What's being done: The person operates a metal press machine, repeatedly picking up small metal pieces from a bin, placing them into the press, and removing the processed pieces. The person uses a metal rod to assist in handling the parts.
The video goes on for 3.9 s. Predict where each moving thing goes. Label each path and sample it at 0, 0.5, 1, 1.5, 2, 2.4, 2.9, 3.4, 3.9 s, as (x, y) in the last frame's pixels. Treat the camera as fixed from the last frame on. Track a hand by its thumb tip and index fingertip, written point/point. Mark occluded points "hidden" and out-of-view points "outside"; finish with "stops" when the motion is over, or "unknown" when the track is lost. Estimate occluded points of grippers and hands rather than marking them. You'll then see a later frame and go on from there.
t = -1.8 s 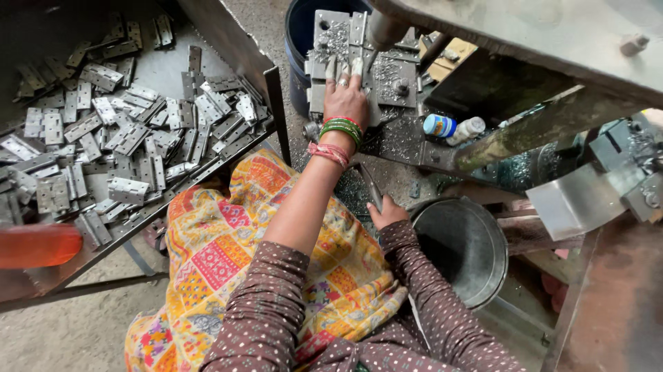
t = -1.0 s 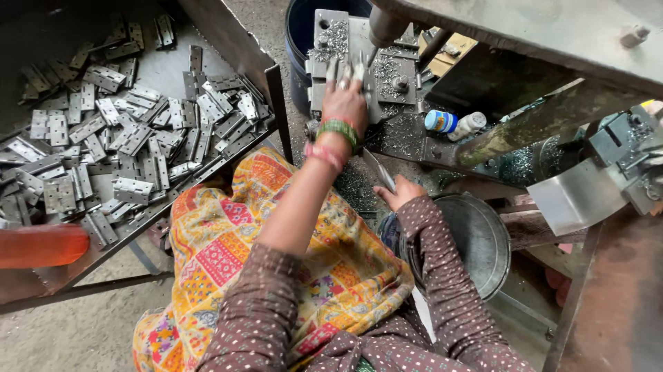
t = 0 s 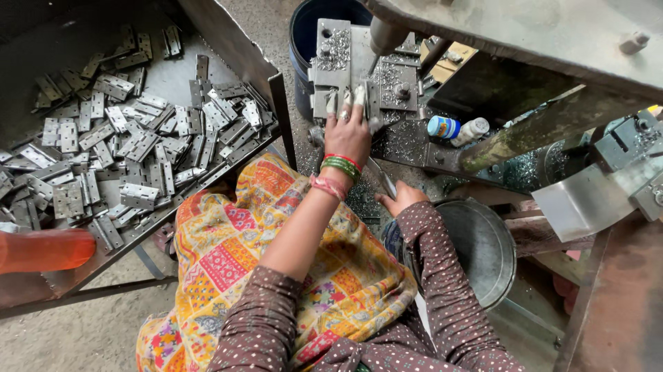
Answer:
metal press lever handle: (386, 182) (381, 193) (380, 192) (380, 193) (407, 171) (418, 174) (413, 174) (398, 181) (385, 183)
steel hinge: (363, 99) (360, 82) (361, 69) (362, 57) stops
steel hinge: (139, 195) (139, 195) (139, 195) (139, 195) (139, 195) (119, 188) (142, 189) (185, 160) (361, 98)
left hand: (363, 125)/(359, 116) (365, 107)/(362, 105) (365, 93)/(362, 90) (366, 88)/(365, 89) (218, 148)/(209, 137) (161, 190)/(140, 184) (171, 192)/(150, 180) (180, 166)/(181, 150) (369, 128)/(370, 115)
right hand: (376, 197)/(397, 194) (375, 206)/(390, 206) (377, 206)/(393, 203) (377, 207)/(391, 209) (402, 194)/(419, 195) (412, 195)/(427, 195) (405, 193)/(420, 194) (389, 196)/(405, 197) (376, 199)/(398, 195)

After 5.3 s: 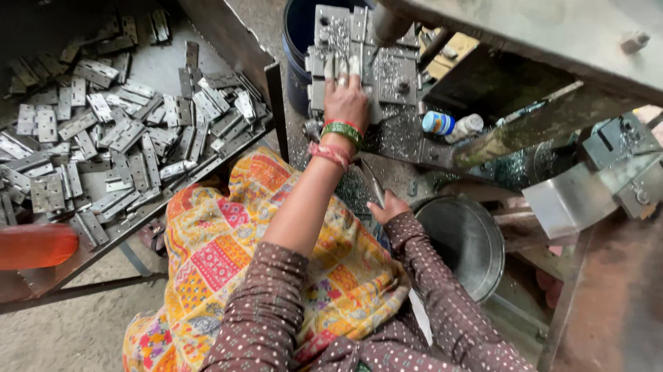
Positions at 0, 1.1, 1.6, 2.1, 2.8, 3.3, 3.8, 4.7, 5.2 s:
metal press lever handle: (375, 188) (379, 176) (379, 178) (382, 180) (377, 187) (378, 188) (379, 192) (410, 169) (394, 175)
steel hinge: (358, 60) (362, 96) (342, 82) (363, 96) (362, 77) (359, 63) (362, 53) stops
steel hinge: hidden hidden hidden hidden hidden hidden hidden (159, 154) (259, 61)
left hand: (360, 95)/(357, 95) (362, 109)/(363, 100) (338, 107)/(329, 90) (363, 121)/(361, 114) (362, 104)/(360, 101) (362, 102)/(359, 99) (368, 90)/(363, 92) (165, 163)/(141, 159) (245, 86)/(229, 68)
right hand: (369, 201)/(386, 199) (370, 193)/(391, 190) (369, 195)/(392, 191) (372, 197)/(396, 192) (371, 202)/(387, 198) (370, 204)/(386, 200) (370, 203)/(386, 199) (404, 189)/(419, 189) (386, 192)/(403, 190)

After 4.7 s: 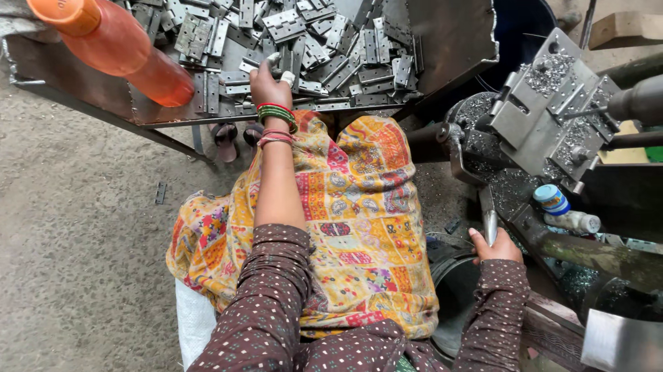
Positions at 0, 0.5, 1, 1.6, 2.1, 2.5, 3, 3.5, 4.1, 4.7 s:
metal press lever handle: (489, 218) (471, 214) (460, 205) (456, 206) (457, 204) (451, 206) (445, 209) (441, 210) (453, 206) (456, 202)
steel hinge: (570, 99) (570, 99) (570, 99) (570, 99) (560, 84) (560, 84) (560, 80) (569, 68) hidden hidden
steel hinge: (288, 60) (465, 42) (457, 53) (507, 107) (527, 115) (527, 113) (528, 109) (536, 97) (541, 97) (546, 121)
left hand: (288, 71)/(271, 55) (423, 55)/(422, 28) (424, 59)/(427, 33) (485, 133)/(488, 111) (497, 130)/(498, 122) (499, 132)/(499, 124) (498, 132)/(496, 128) (497, 126)/(494, 124) (505, 126)/(499, 121) (517, 132)/(521, 125)
right hand: (472, 232)/(483, 239) (455, 224)/(468, 231) (446, 217)/(461, 225) (439, 215)/(458, 224) (439, 214)/(459, 223) (432, 217)/(450, 225) (429, 218)/(445, 224) (427, 220)/(440, 228) (435, 217)/(451, 226) (439, 213)/(457, 222)

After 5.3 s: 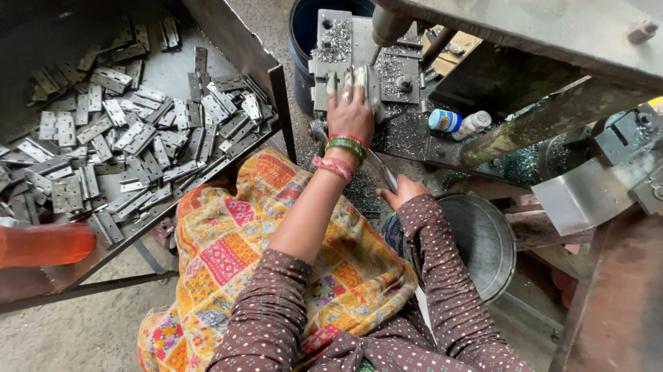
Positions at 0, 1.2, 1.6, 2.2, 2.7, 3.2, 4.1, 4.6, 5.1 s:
metal press lever handle: (386, 175) (390, 175) (389, 174) (402, 174) (416, 173) (424, 173) (426, 174) (415, 172) (412, 173)
steel hinge: (366, 85) (364, 60) (363, 61) (367, 50) stops
steel hinge: hidden hidden hidden hidden hidden hidden (184, 135) (140, 152) (158, 165)
left hand: (366, 108)/(364, 102) (367, 84)/(366, 81) (366, 93)/(365, 93) (343, 102)/(341, 91) (220, 148)/(210, 134) (223, 144)/(213, 128) (190, 131)/(185, 127) (148, 151)/(127, 136) (167, 168)/(163, 159)
right hand: (378, 191)/(401, 189) (382, 195)/(400, 193) (379, 197)/(401, 192) (392, 192)/(408, 189) (410, 192)/(426, 195) (415, 192)/(431, 194) (418, 193)/(431, 195) (407, 191)/(424, 193) (403, 190)/(419, 191)

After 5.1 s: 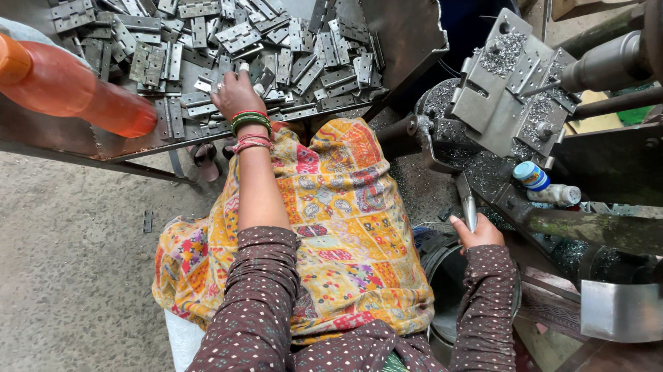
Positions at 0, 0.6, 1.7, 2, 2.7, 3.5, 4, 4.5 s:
metal press lever handle: (468, 206) (458, 204) (430, 197) (432, 198) (439, 192) (425, 200) (442, 191) (440, 194)
steel hinge: (526, 77) (526, 77) (513, 63) hidden hidden hidden hidden hidden
steel hinge: (234, 74) (271, 58) (500, 104) (502, 101) (505, 83) (515, 71) (502, 140) (499, 113)
left hand: (241, 82)/(241, 71) (269, 59)/(251, 47) (466, 119)/(464, 113) (469, 118)/(467, 112) (477, 102)/(472, 101) (475, 99)/(469, 100) (474, 141)/(483, 128) (459, 125)/(462, 107)
right hand: (452, 218)/(463, 224) (443, 214)/(457, 218) (418, 209)/(435, 215) (417, 210)/(435, 215) (424, 207)/(441, 213) (411, 211)/(426, 216) (426, 205)/(445, 209) (426, 205)/(444, 211)

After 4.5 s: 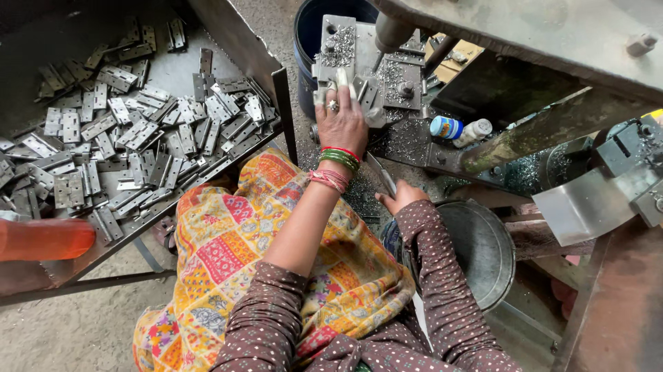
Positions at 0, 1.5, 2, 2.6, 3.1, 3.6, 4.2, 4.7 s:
metal press lever handle: (385, 180) (388, 182) (405, 176) (411, 180) (400, 182) (393, 180) stops
steel hinge: (364, 93) (366, 55) stops
steel hinge: hidden hidden hidden (175, 144) (301, 72) (292, 74) (294, 76) (343, 93)
left hand: (359, 116)/(354, 101) (372, 88)/(369, 88) (286, 114)/(283, 101) (180, 150)/(167, 140) (286, 73)/(277, 55) (274, 78)/(266, 61) (279, 86)/(269, 65) (336, 109)/(323, 82)
right hand: (377, 195)/(398, 193) (379, 199)/(399, 196) (396, 195)/(414, 196) (403, 198)/(420, 200) (393, 197)/(410, 195) (387, 196)/(405, 194) (386, 196)/(404, 194) (379, 199)/(401, 197)

